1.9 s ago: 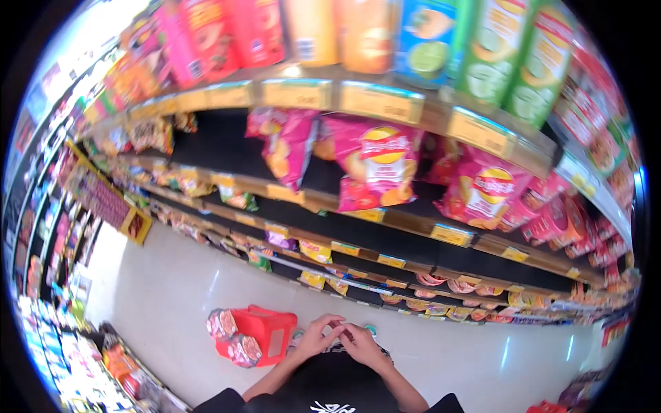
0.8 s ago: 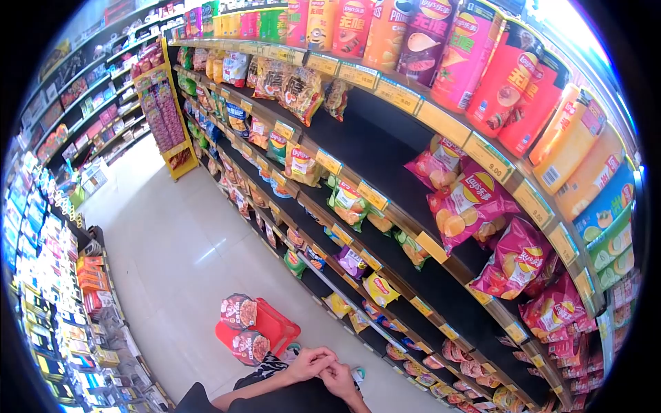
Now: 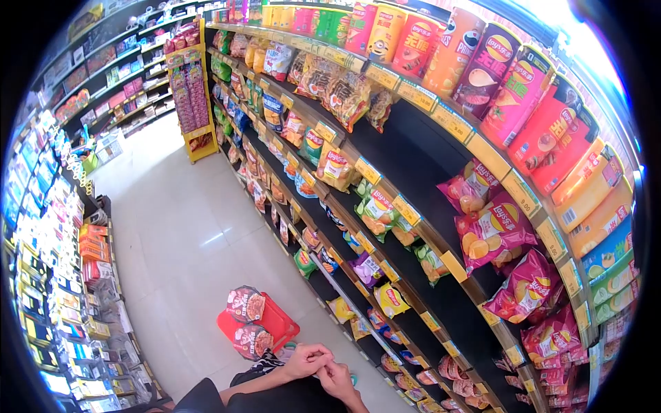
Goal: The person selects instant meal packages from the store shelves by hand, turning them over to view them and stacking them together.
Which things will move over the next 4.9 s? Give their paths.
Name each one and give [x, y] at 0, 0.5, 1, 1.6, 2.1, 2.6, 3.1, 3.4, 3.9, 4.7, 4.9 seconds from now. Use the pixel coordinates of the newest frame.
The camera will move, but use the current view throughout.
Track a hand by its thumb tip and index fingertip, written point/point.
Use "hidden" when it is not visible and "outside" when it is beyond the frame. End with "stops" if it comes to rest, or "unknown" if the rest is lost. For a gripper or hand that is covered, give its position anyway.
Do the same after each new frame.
left hand: [328, 357]/[329, 357] [319, 357]/[321, 358] [327, 360]/[328, 361] [339, 362]/[340, 362] [352, 367]/[351, 366] [365, 370]/[364, 369] [350, 357]/[349, 356] [326, 347]/[326, 347] [252, 337]/[251, 338] [242, 344]/[232, 346] [240, 343]/[233, 344]
right hand: [318, 366]/[316, 361] [310, 366]/[308, 361] [316, 370]/[315, 365] [331, 373]/[328, 367] [345, 379]/[343, 376] [364, 383]/[363, 380] [355, 367]/[352, 363] [337, 358]/[332, 355] [301, 348]/[299, 345] [280, 337]/[280, 333] [268, 339]/[270, 330]

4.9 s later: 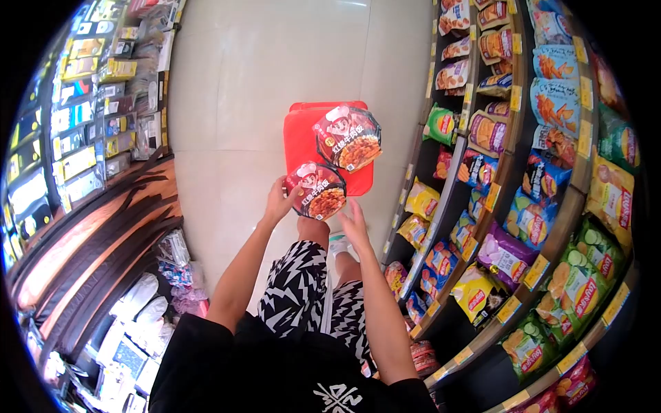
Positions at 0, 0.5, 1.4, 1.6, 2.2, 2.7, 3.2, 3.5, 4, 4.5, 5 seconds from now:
red and black instant rice meal bowl: [316, 191] [310, 207] [405, 346] [428, 398] outside outside [417, 412] outside [438, 405] [448, 387] [450, 381]
left hand: [299, 187]/[287, 176] [296, 205]/[286, 206] [321, 364]/[389, 303] outside/[427, 362] outside/[425, 384] outside/[427, 377] outside/[419, 392] outside/[422, 407] [439, 412]/[450, 406] [448, 401]/[458, 393] [460, 393]/[465, 388]
right hand: [339, 211]/[350, 196] [325, 223]/[335, 214] [415, 383]/[434, 360] outside outside outside outside outside outside [433, 402]/[438, 400] [442, 399]/[444, 392]

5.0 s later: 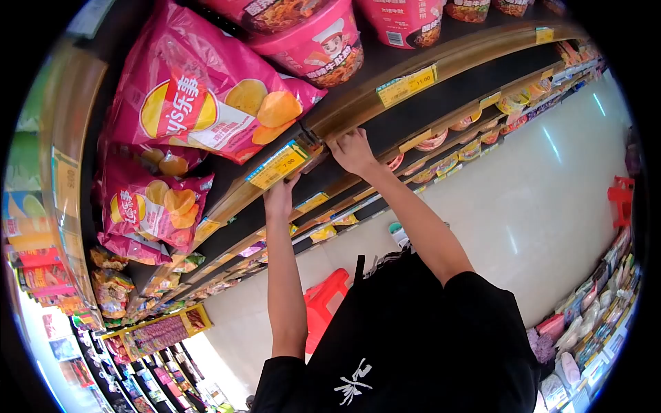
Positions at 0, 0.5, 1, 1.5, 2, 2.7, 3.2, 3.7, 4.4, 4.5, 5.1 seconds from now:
red and black instant rice meal bowl: [288, 335] [288, 335] [288, 335] [288, 335] [288, 335] [288, 335] [288, 335] [288, 335] [293, 336] [299, 338] [306, 339]
left hand: [279, 165]/[277, 158] [268, 153]/[269, 144] [312, 224]/[300, 215] [327, 272]/[327, 265] [318, 289]/[318, 282] [302, 322]/[301, 316] [292, 343]/[291, 337] [288, 346]/[288, 348] [304, 342]/[308, 342] [310, 343]/[314, 343] [316, 347]/[319, 349]
right hand: [329, 138]/[330, 134] [330, 137]/[332, 130] [330, 146]/[331, 145] [327, 257]/[320, 257] [334, 292]/[332, 290] [311, 320]/[309, 319] [300, 341]/[295, 338] [306, 333]/[306, 328] [286, 326]/[287, 322] [290, 326]/[291, 322] [303, 326]/[305, 321]

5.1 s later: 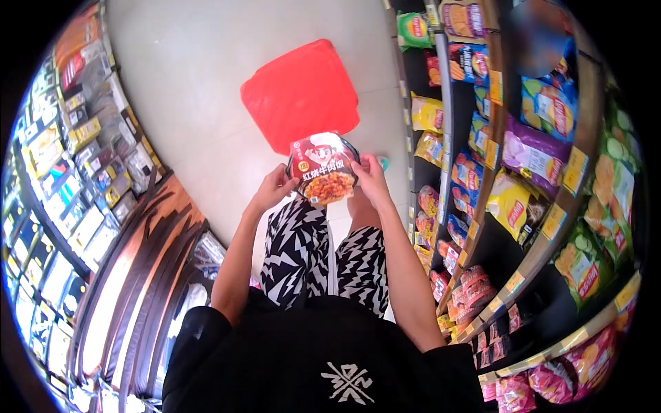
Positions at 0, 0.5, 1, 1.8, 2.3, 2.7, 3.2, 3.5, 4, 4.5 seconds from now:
red and black instant rice meal bowl: [323, 168] [416, 236] [468, 371] outside outside outside outside outside outside [479, 407]
left hand: [298, 177]/[293, 177] [390, 199]/[362, 212] [469, 388]/[456, 389] outside outside outside outside outside outside outside
right hand: [352, 162]/[356, 158] [450, 240]/[443, 234] [470, 355]/[471, 342] [455, 411]/[448, 390] outside/[446, 397] outside/[443, 411] outside/[439, 407] outside/[441, 403] outside/[454, 399] [463, 405]/[458, 389]

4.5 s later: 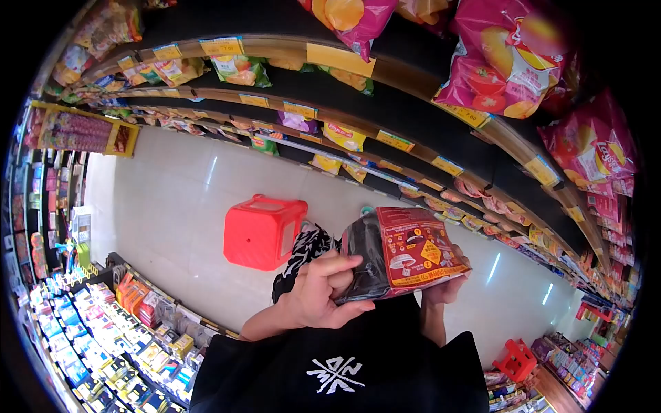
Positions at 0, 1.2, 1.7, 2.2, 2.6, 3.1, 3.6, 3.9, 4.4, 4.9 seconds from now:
red and black instant rice meal bowl: [403, 254] [468, 247] [457, 247] [462, 244] [469, 237] [506, 185] [515, 152] hidden hidden hidden
left hand: [370, 306]/[356, 259] [443, 244]/[438, 233] [430, 235]/[428, 226] [433, 221]/[433, 212] [432, 206]/[436, 201] [491, 147]/[487, 138] [512, 144]/[509, 128] [495, 117]/[493, 102] [445, 146]/[444, 115] [439, 163]/[440, 120]
right hand: [467, 279]/[449, 272] [504, 242]/[488, 249] [488, 231]/[481, 246] [491, 239]/[490, 245] [480, 287]/[502, 235] [494, 227]/[538, 204] [519, 154]/[533, 146] [511, 138]/[523, 136] [477, 166]/[502, 161] [482, 196]/[496, 165]

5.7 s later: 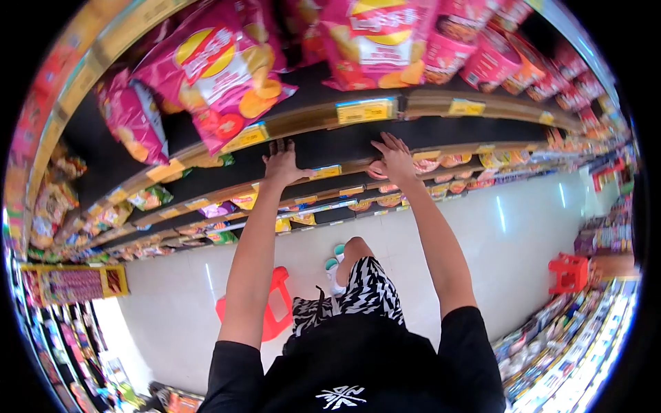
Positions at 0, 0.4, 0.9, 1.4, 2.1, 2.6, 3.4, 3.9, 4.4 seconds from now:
left hand: [313, 175]/[289, 140] [311, 175]/[286, 140] [311, 176]/[284, 141] [311, 177]/[284, 142] [311, 178]/[282, 141] [311, 178]/[282, 141] [329, 116]/[322, 114] [323, 106]/[318, 105] [311, 129]/[302, 126]
right hand: [373, 164]/[376, 142] [373, 163]/[374, 151] [373, 162]/[370, 152] [372, 163]/[369, 152] [373, 164]/[368, 151] [374, 165]/[373, 154] [370, 116]/[372, 104] [358, 114]/[364, 100] [366, 122]/[373, 108]

